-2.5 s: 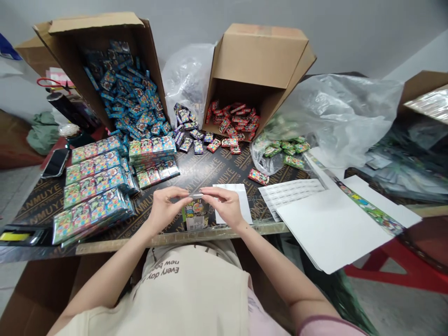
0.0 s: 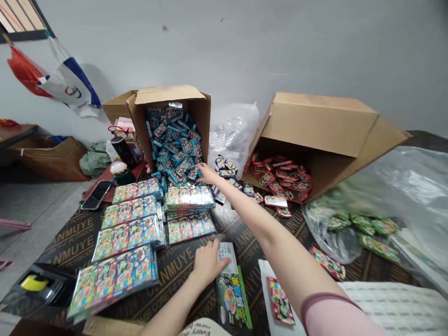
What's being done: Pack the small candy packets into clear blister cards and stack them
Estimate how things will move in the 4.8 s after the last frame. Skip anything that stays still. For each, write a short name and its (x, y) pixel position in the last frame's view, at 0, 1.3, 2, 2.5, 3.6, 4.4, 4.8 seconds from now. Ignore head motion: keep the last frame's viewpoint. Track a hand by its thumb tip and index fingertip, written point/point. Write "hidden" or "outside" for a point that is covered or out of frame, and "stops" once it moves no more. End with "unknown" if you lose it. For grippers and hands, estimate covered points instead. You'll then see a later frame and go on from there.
clear blister sleeve with printed card: (230, 285) (229, 315) (219, 272) (217, 284) (206, 285) (206, 291) (210, 286)
blue candy packet: (197, 172) (234, 267) (284, 279) (256, 299) hidden hidden hidden
purple candy packet: hidden hidden hidden hidden (232, 226) (259, 286) (246, 298)
left hand: (229, 260)/(219, 244) (237, 265)/(234, 272) (214, 296)/(225, 255) (220, 305)/(227, 256) (222, 256)/(221, 248) (236, 306)/(229, 273) (216, 311)/(220, 261)
right hand: (198, 180)/(195, 167) (238, 297)/(240, 242) (272, 295)/(287, 263) (256, 320)/(252, 273) (239, 230)/(234, 221) (254, 305)/(258, 269) (244, 320)/(242, 271)

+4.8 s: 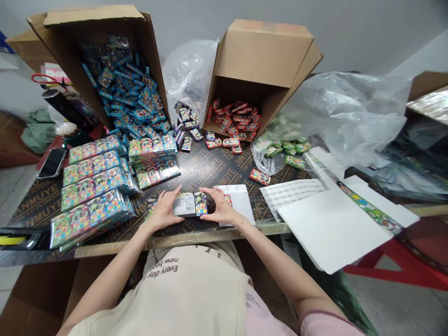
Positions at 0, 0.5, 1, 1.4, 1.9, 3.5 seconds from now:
clear blister sleeve with printed card: (176, 204) (175, 203) (162, 209) (158, 211) (169, 206) (175, 206)
red candy packet: (260, 176) (260, 176) (234, 174) (194, 191) (208, 189) hidden
left hand: (182, 218)/(183, 187) (183, 213)/(181, 185) (197, 200)/(195, 190) (190, 192)/(187, 192) (189, 214)/(186, 193) (183, 211)/(182, 194)
right hand: (200, 216)/(199, 189) (217, 191)/(218, 178) (235, 178)/(240, 162) (200, 210)/(204, 177) (204, 199)/(205, 177) (260, 143)/(272, 133)

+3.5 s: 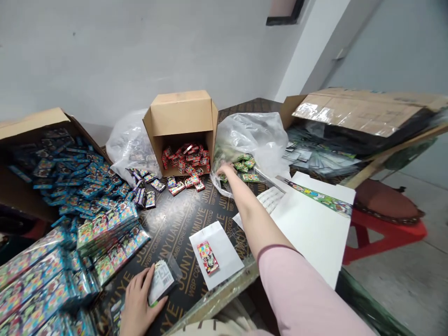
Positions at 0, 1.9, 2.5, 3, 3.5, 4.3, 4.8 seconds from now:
clear blister sleeve with printed card: (150, 287) (153, 290) (157, 286) (154, 287) (153, 289) (150, 289) (114, 333)
green candy packet: hidden hidden hidden (222, 194) (222, 194) (220, 196) (160, 288)
large clear plastic bag of green candy: (252, 145) (254, 181) (254, 174) (244, 122) (245, 143) (256, 152) (256, 152)
left hand: (160, 292)/(154, 266) (160, 292)/(153, 267) (159, 291)/(155, 268) (160, 291)/(153, 267) (160, 291)/(153, 268) (159, 291)/(152, 266) (157, 276)/(158, 259)
right hand: (215, 175)/(221, 164) (255, 225)/(262, 221) (223, 157)/(226, 155) (253, 89)/(245, 95) (254, 103)/(251, 97) (221, 201)/(221, 191) (161, 317)/(148, 278)

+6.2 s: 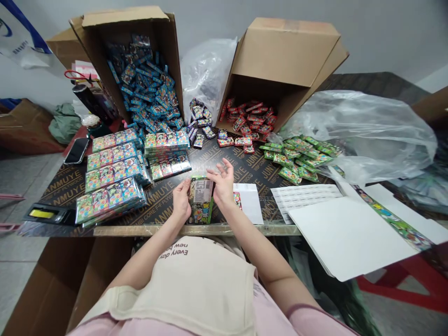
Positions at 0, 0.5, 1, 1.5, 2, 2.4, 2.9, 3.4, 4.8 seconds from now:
clear blister sleeve with printed card: (200, 200) (198, 202) (199, 202) (201, 203) (202, 203) (201, 203) (202, 203) (202, 203) (189, 200)
left hand: (190, 179)/(194, 182) (192, 181)/(191, 180) (197, 181)/(195, 181) (195, 189)/(203, 188) (196, 188)/(204, 187) (195, 188)/(205, 188) (196, 189)/(205, 187) (196, 188)/(205, 188) (185, 189)/(182, 188)
right hand: (208, 172)/(223, 159) (205, 180)/(207, 178) (205, 181)/(207, 181) (235, 176)/(231, 173) (236, 184)/(236, 184) (236, 184)/(237, 185) (247, 181)/(244, 180) (249, 186)/(248, 187) (233, 170)/(233, 169)

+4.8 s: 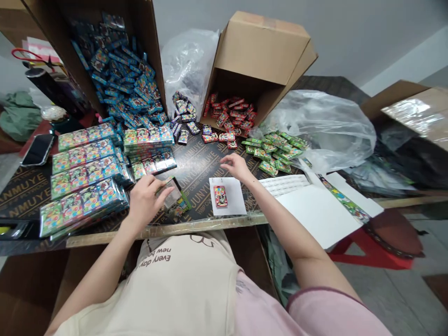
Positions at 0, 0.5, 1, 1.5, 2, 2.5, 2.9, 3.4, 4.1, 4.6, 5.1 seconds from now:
clear blister sleeve with printed card: (175, 199) (163, 196) (156, 196) (175, 190) (179, 199) (179, 194) (183, 199) (186, 200) stops
left hand: (171, 187)/(168, 186) (175, 211)/(184, 197) (170, 216)/(179, 202) (184, 182)/(188, 174) (185, 189)/(187, 182) (175, 178)/(176, 174) (180, 177)/(177, 177) (186, 187)/(185, 186) (183, 192)/(189, 188) (183, 194)/(182, 194) (188, 197)/(185, 187)
right hand: (219, 165)/(218, 163) (213, 180)/(214, 179) (214, 181)/(214, 181) (213, 180)/(211, 179) (212, 179)/(213, 180) (212, 178)/(210, 181) (207, 172)/(208, 166) (192, 181)/(196, 173) (207, 177)/(206, 169) (178, 186)/(187, 189) (190, 173)/(191, 167)

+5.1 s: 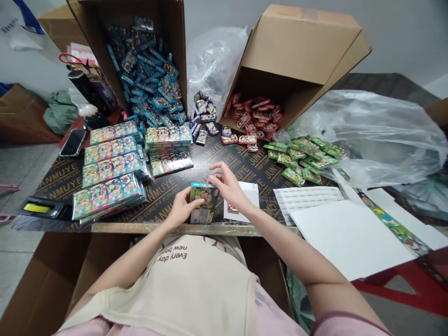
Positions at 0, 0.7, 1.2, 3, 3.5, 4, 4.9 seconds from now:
clear blister sleeve with printed card: (201, 203) (165, 162) stops
bunch of empty clear blister sleeves: hidden hidden hidden hidden outside (444, 210) (334, 173)
left hand: (205, 199)/(202, 189) (194, 173)/(184, 155) (200, 193)/(196, 178) (221, 176)/(228, 164) (228, 175)/(231, 162) (229, 174)/(227, 164) (220, 178)/(220, 172)
right hand: (209, 175)/(210, 170) (241, 183)/(240, 178) (283, 182)/(294, 174) unknown

